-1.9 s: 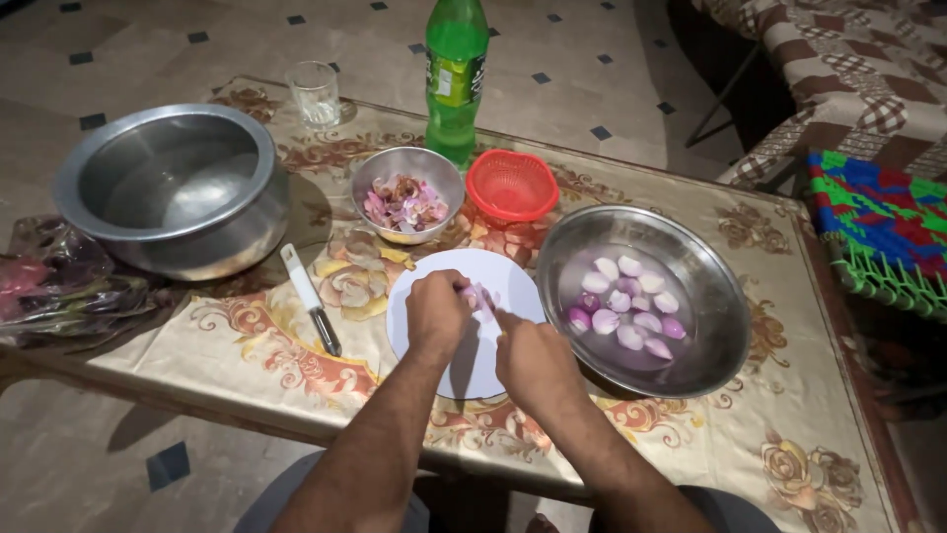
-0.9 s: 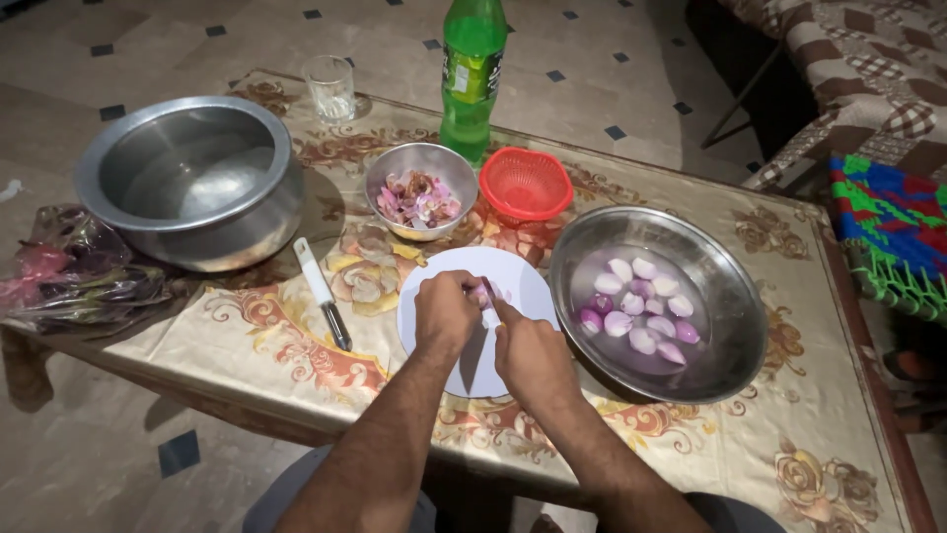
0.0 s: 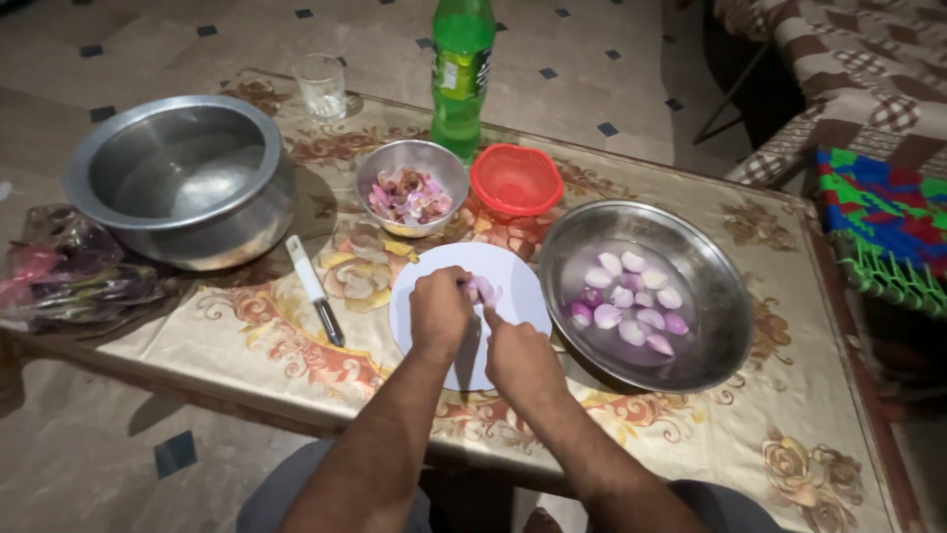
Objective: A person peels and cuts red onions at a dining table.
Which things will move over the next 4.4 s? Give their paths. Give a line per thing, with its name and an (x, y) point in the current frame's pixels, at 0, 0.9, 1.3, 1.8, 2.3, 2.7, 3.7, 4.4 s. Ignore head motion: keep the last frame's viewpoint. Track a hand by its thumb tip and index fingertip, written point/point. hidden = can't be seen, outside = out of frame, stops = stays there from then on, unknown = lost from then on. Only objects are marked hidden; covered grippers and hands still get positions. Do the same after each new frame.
kitchen knife: (484, 302) (484, 296) (480, 287) (498, 316) (483, 296) stops
right hand: (499, 343)/(488, 311) (492, 327)/(488, 296) (487, 321)/(481, 296) (505, 352)/(500, 323) (489, 329)/(485, 299) stops

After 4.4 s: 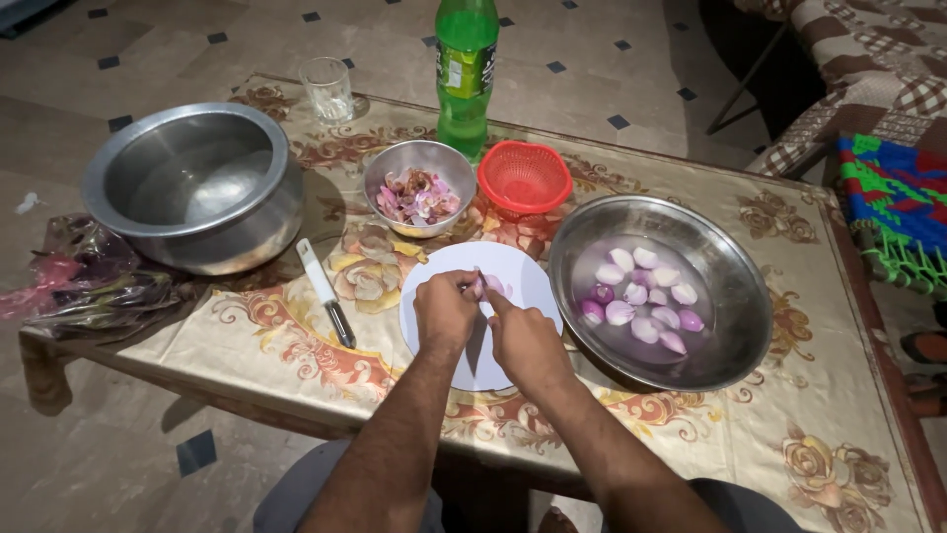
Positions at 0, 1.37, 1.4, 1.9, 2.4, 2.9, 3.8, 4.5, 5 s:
kitchen knife: (485, 286) (495, 291) (495, 291) (489, 294) (483, 290) (496, 308) (492, 303) (491, 309) (487, 295)
right hand: (493, 322)/(489, 291) (501, 328)/(502, 296) (500, 329)/(502, 296) (496, 326)/(496, 293) (492, 324)/(490, 296) (504, 346)/(504, 316) (501, 342)/(500, 313) (502, 349)/(501, 317) (493, 331)/(491, 299)

